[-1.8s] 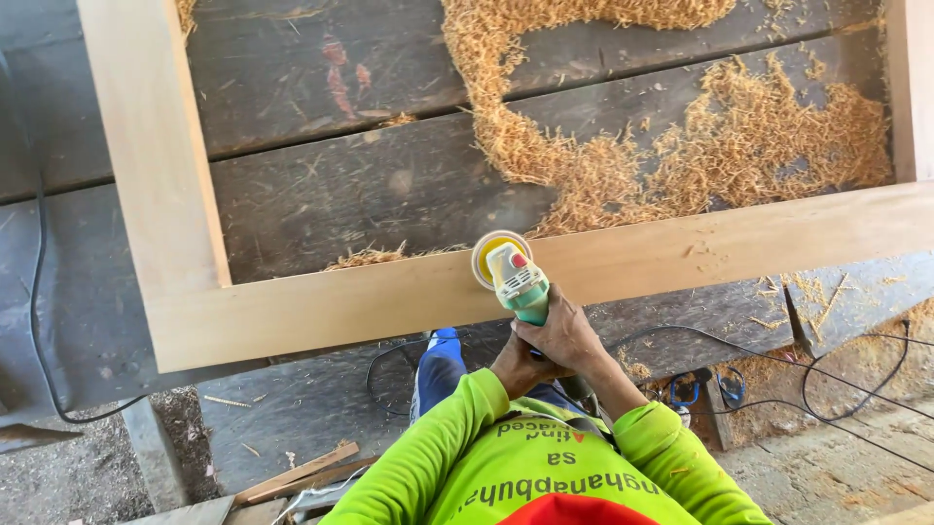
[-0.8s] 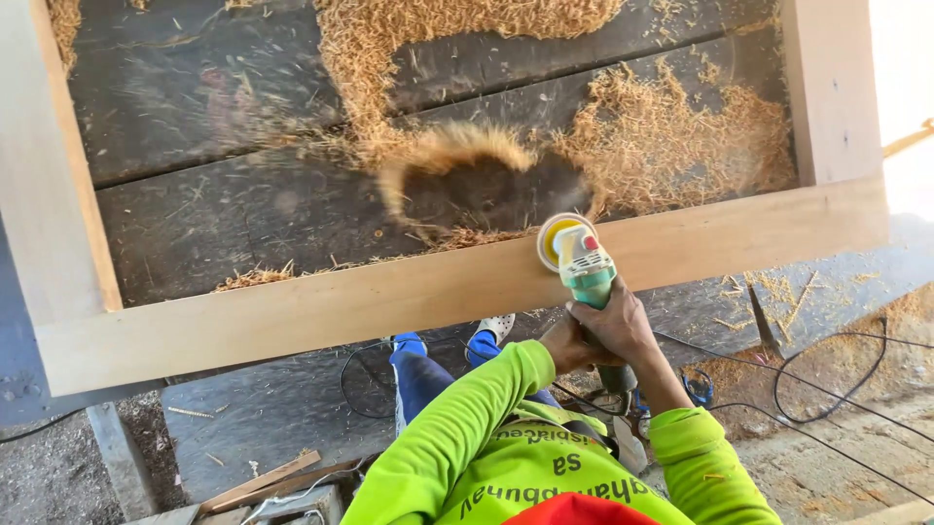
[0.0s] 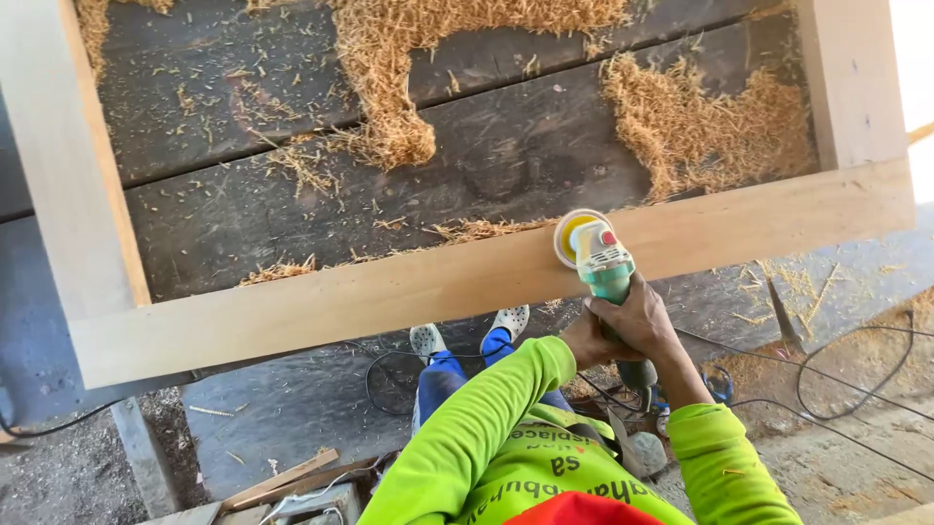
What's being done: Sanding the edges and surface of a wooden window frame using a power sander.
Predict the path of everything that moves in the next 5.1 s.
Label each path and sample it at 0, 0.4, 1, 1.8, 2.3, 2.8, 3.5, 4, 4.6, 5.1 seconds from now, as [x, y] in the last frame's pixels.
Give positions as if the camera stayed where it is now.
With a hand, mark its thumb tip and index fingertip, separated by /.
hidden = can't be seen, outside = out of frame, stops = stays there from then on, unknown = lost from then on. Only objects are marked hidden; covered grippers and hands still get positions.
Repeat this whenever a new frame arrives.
green power sander with yellow disc: [606, 267] [537, 274] [444, 286] [358, 329] [455, 311] [535, 299] [658, 286] [545, 294] [484, 307] [566, 288]
left hand: [638, 361]/[635, 308] [581, 357]/[577, 318] [494, 359]/[486, 313] [419, 390]/[415, 357] [507, 387]/[502, 352] [579, 382]/[579, 353] [680, 378]/[679, 341] [597, 384]/[591, 342] [547, 380]/[531, 332] [623, 374]/[605, 318]
right hand: [590, 300]/[621, 276] [527, 307]/[551, 276] [436, 321]/[463, 286] [361, 368]/[385, 327] [451, 350]/[479, 314] [528, 337]/[555, 302] [641, 318]/[665, 299] [542, 332]/[571, 302] [487, 346]/[507, 310] [564, 323]/[589, 291]

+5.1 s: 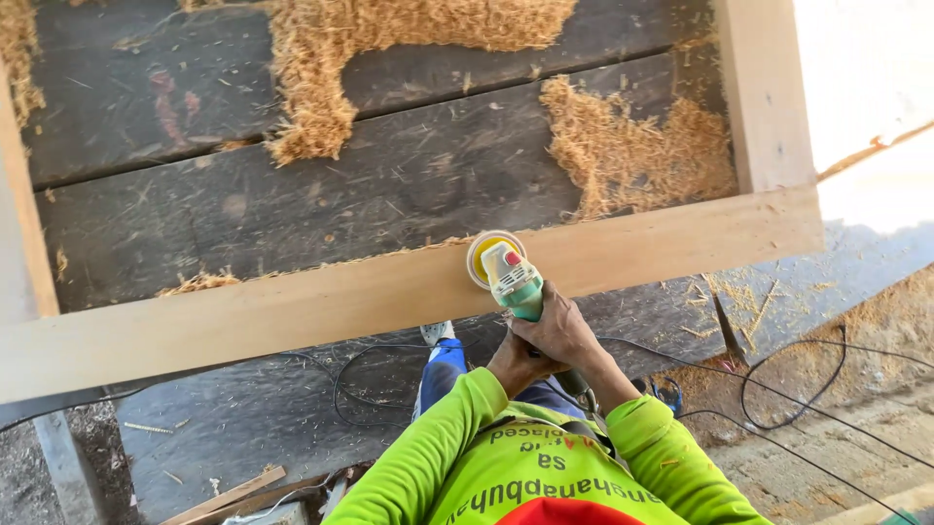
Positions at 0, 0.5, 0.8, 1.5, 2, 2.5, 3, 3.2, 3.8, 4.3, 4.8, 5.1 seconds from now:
green power sander with yellow disc: [517, 284] [596, 270] [635, 261] [731, 258] [776, 260] [840, 263] [809, 259] [796, 260] [723, 270] [639, 272] [552, 276] [502, 286]
left hand: [570, 369]/[555, 314] [644, 351]/[633, 322] [678, 348]/[667, 323] [761, 350]/[759, 304] [794, 353]/[788, 319] [832, 352]/[811, 313] [815, 351]/[790, 296] [809, 352]/[784, 295] [755, 360]/[729, 303] [682, 359]/[655, 310] [603, 351]/[574, 312] [559, 357]/[530, 317]
right hand: [514, 319]/[540, 288] [597, 302]/[617, 276] [636, 296]/[656, 270] [717, 290]/[743, 269] [763, 287]/[782, 272] [819, 284]/[823, 278] [795, 285]/[805, 278] [780, 286]/[795, 278] [708, 302]/[732, 287] [629, 307]/[654, 281] [552, 312]/[573, 281] [503, 322]/[520, 286]

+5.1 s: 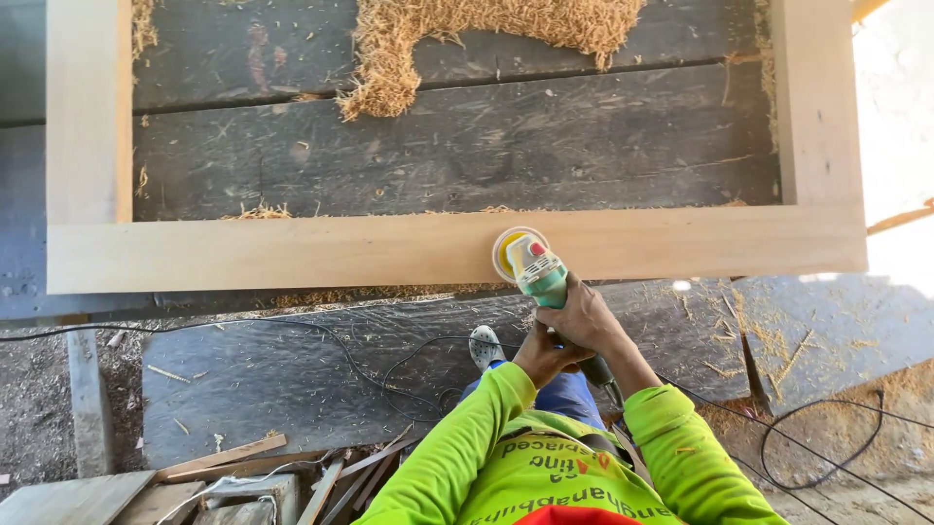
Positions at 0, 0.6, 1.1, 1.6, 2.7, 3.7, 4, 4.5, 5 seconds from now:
green power sander with yellow disc: [541, 277] [476, 292] [568, 287] [653, 298] [815, 314] [702, 300] [634, 293] [622, 289] [700, 294]
left hand: [592, 353]/[564, 313] [531, 360]/[507, 326] [616, 365]/[590, 327] [691, 382]/[664, 340] [844, 409]/[816, 360] [746, 392]/[724, 351] [691, 369]/[668, 335] [681, 362]/[648, 325] [755, 377]/[730, 344]
right hand: [540, 311]/[560, 279] [479, 328]/[501, 295] [566, 321]/[590, 292] [652, 329]/[673, 307] [809, 346]/[827, 328] [708, 334]/[725, 310] [644, 330]/[658, 300] [630, 325]/[647, 297] [708, 330]/[725, 300]

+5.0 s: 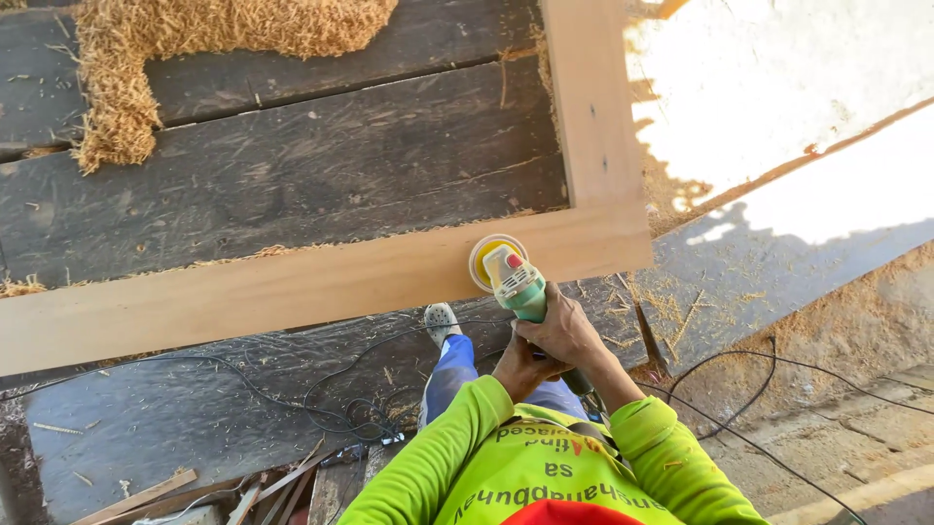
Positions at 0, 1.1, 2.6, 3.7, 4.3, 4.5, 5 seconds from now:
green power sander with yellow disc: [518, 287] [639, 279] [574, 265] [554, 267] [632, 273] [652, 271] [714, 291]
left hand: [572, 363]/[557, 332] [680, 363]/[656, 316] [615, 349]/[588, 300] [594, 346]/[571, 308] [660, 360]/[639, 309] [676, 358]/[658, 307] [555, 263]/[550, 261]
right hand: [518, 323]/[543, 290] [635, 314]/[653, 280] [566, 299]/[590, 269] [552, 303]/[575, 275] [622, 305]/[645, 278] [640, 304]/[661, 289] [692, 315]/[699, 303]

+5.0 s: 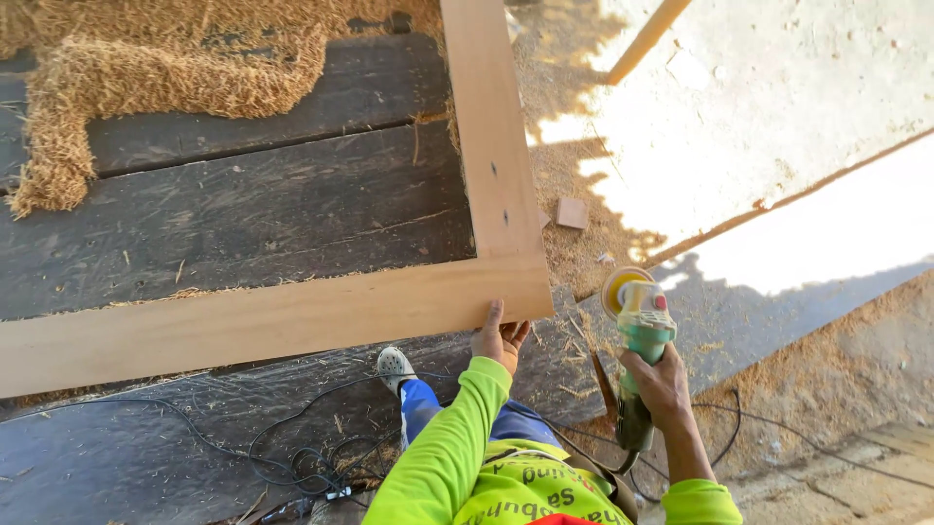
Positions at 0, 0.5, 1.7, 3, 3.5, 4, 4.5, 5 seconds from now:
green power sander with yellow disc: [644, 330] [669, 292] [332, 237] [328, 288] [278, 299] [257, 348] [201, 429] [123, 519]
wooden window frame: [182, 334] [124, 383] outside [36, 381] [39, 437] [1, 424] outside outside
left hand: [498, 302]/[497, 300] [500, 383]/[499, 379] [216, 504]/[233, 497] [97, 447]/[115, 443] outside outside outside outside
right hand: [623, 353]/[632, 341] [652, 321]/[656, 306] [348, 271]/[341, 237] [328, 324]/[336, 287] [280, 337]/[289, 309] [257, 386]/[266, 352] [199, 473]/[214, 437] outside/[145, 505]

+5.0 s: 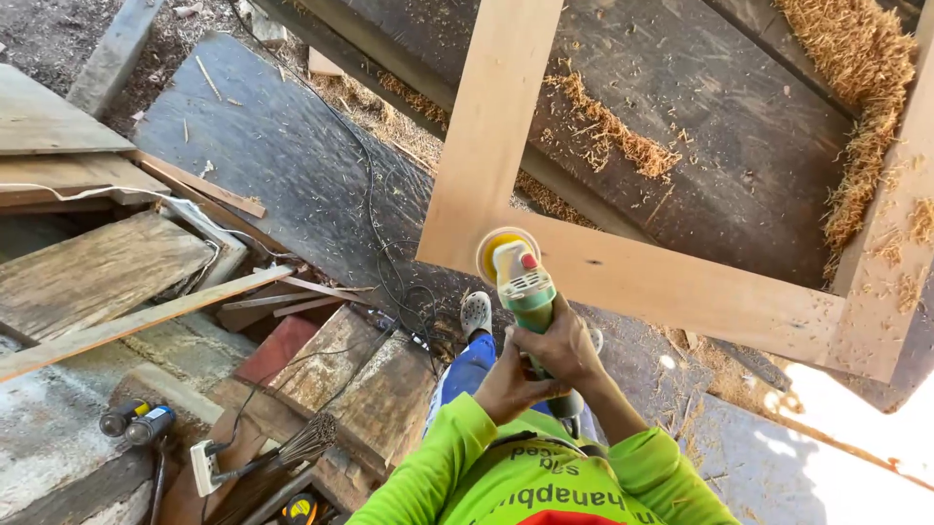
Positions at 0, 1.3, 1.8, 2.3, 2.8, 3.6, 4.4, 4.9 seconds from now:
green power sander with yellow disc: [525, 292] [571, 299] [621, 308] [683, 322] [767, 352] [826, 381] [708, 326] [546, 265]
left hand: [564, 391]/[544, 337] [611, 398]/[591, 340] [648, 409]/[631, 350] [703, 426]/[688, 373] [782, 459]/[764, 404] [836, 491]/[823, 432] [733, 439]/[719, 377] [595, 364]/[568, 309]
right hand: [513, 332]/[538, 295] [559, 339]/[588, 305] [605, 343]/[639, 316] [673, 357]/[698, 333] [757, 383]/[776, 361] [809, 410]/[828, 387] [687, 361]/[707, 338] [540, 305]/[560, 271]

